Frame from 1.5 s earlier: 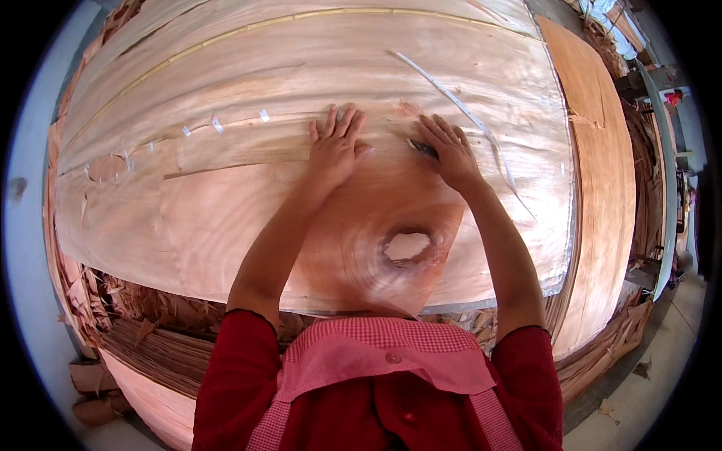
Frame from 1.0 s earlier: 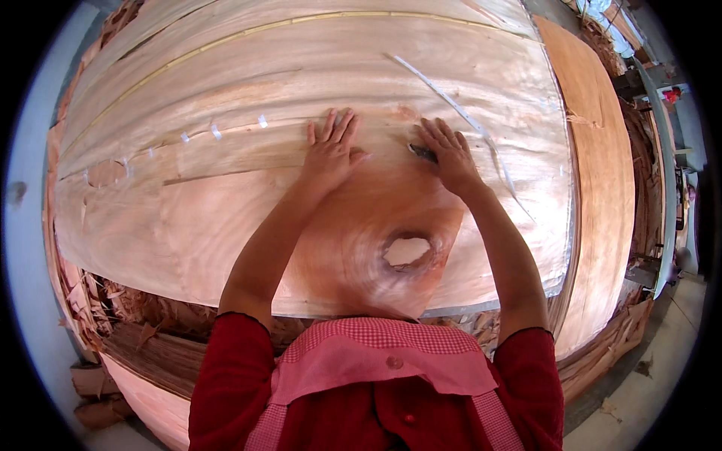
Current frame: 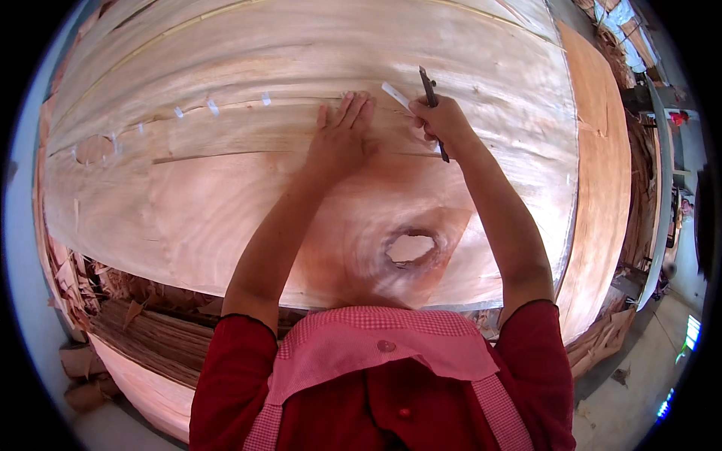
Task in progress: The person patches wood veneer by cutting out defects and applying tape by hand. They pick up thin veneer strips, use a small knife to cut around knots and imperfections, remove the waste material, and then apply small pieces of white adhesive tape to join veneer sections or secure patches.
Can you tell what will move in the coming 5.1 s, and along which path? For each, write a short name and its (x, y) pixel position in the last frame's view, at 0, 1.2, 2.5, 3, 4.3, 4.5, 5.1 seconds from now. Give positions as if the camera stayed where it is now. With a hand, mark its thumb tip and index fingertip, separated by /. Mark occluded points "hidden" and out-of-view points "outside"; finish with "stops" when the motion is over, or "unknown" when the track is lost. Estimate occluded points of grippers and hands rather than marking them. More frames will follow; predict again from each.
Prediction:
black utility knife: (433, 108) (428, 103) (402, 122) (391, 107) (585, 319) (581, 329) (602, 279)
long white tape strip: (399, 99) (502, 185) (472, 183) (470, 180) (545, 266) (552, 292) (574, 282)
veneer piece with knot hole: (316, 229) (316, 229) (316, 229) (316, 229) (334, 218) (320, 212) (513, 94)
left hand: (376, 143)/(371, 99) (416, 144)/(410, 113) (362, 127)/(361, 95) (364, 130)/(368, 101) (432, 262)/(439, 224) (429, 234)/(430, 204) (568, 218)/(577, 199)
right hand: (411, 106)/(413, 114) (413, 114)/(427, 129) (377, 110)/(378, 119) (380, 115)/(384, 120) (590, 292)/(586, 290) (588, 318)/(585, 318) (605, 268)/(602, 269)

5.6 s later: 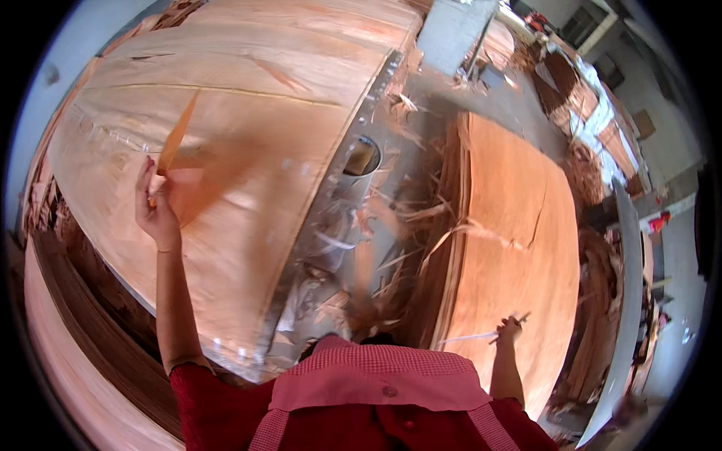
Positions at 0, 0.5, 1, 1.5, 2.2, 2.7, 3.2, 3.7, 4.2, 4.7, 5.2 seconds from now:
black utility knife: (511, 327) (487, 177) (492, 112) (391, 50) (392, 56) (387, 39) (349, 26) (303, 14) (275, 11) (215, 23) (211, 30)
long white tape strip: (470, 337) (466, 193) (481, 130) (388, 52) (390, 58) (391, 51) (361, 30) (310, 21) (286, 13) (234, 23) (215, 33)
veneer piece with knot hole: (173, 147) (191, 126) (242, 127) stops
left hand: (165, 176)/(159, 159) (249, 83)/(241, 73) (357, 165)/(341, 170) (357, 167)/(342, 173) (347, 44)/(325, 41) (352, 52)/(331, 50) (373, 67)/(361, 72) (287, 32)/(269, 33) (250, 25)/(234, 28) (238, 27)/(223, 29) (268, 30)/(255, 36)
right hand: (515, 315)/(512, 318) (485, 167)/(484, 170) (484, 106)/(484, 109) (388, 56)/(390, 52) (392, 60)/(388, 58) (388, 42)/(387, 43) (353, 31)/(352, 31) (306, 17)/(306, 19) (276, 14)/(277, 15) (217, 25)/(219, 26) (209, 33)/(210, 35)

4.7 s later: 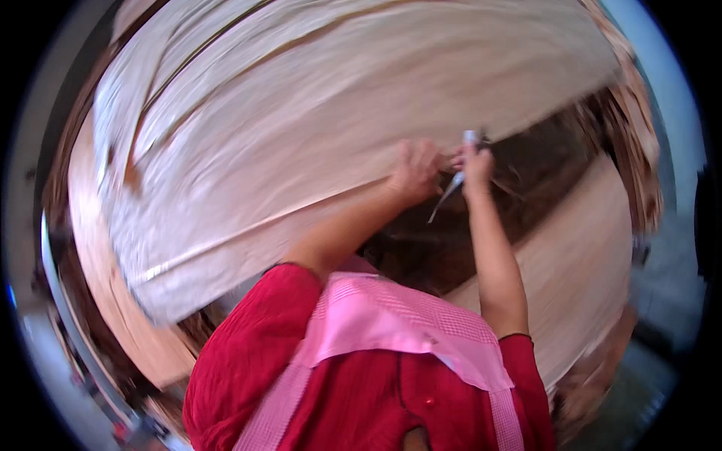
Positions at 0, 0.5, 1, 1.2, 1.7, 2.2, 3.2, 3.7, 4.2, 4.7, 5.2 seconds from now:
black utility knife: (478, 147) (485, 142) (369, 182) (362, 188) (381, 176) (192, 220) (149, 238) (205, 198) (183, 200) (130, 198) (125, 214)
long white tape strip: (451, 188) (473, 147) (367, 195) (354, 194) (376, 185) (207, 245) (156, 258) (202, 246) (191, 212) (132, 209) (136, 230)
veneer piece with knot hole: (126, 118) (126, 118) (126, 118) (126, 118) (126, 118) (126, 118) (126, 118) (126, 118) (131, 101) (150, 92) (150, 92)
left hand: (437, 193)/(444, 157) (344, 234)/(329, 195) (275, 198)/(237, 208) (235, 220)/(203, 232) (150, 257)/(137, 265) (136, 236)/(126, 225) (140, 242)/(139, 231) (132, 231)/(128, 221) (101, 158)/(91, 151) (121, 202)/(116, 193) (122, 181)/(112, 168)
right hand: (467, 145)/(462, 152) (474, 132)/(471, 135) (357, 174)/(356, 178) (343, 182)/(343, 183) (364, 167)/(368, 170) (184, 229)/(190, 222) (141, 236)/(145, 240) (198, 195)/(203, 197) (178, 204)/(183, 203) (121, 198)/(125, 201) (120, 221)/(124, 220)

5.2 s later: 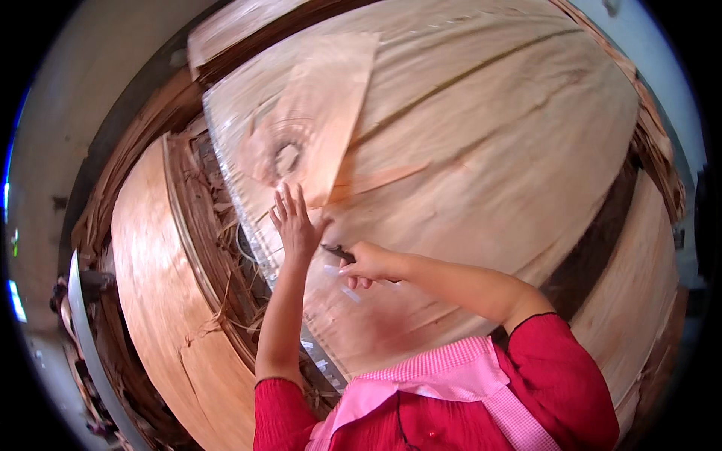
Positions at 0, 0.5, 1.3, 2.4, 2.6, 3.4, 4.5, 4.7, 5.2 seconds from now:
black utility knife: (352, 259) (579, 213) (585, 144) (465, 143) (464, 143) (494, 130) (502, 112) (479, 150) (451, 158)
long white tape strip: (381, 280) (521, 246) (592, 168) (500, 158) (501, 158) (510, 144) (520, 136) (509, 165) (493, 172)
veneer piece with knot hole: (314, 113) (325, 148) (455, 266) stops
left hand: (316, 217)/(301, 195) (353, 257)/(362, 225) (452, 165)/(425, 152) (437, 163)/(429, 157) (442, 162)/(438, 154) (470, 165)/(456, 152) (470, 162)/(458, 153) (448, 180)/(434, 172) (464, 180)/(446, 170)
right hand: (341, 271)/(344, 269) (574, 191)/(573, 193) (577, 146)/(573, 145) (455, 153)/(457, 155) (455, 154)/(458, 156) (480, 137)/(480, 140) (491, 121)/(492, 125) (469, 159)/(468, 161) (455, 171)/(462, 172)

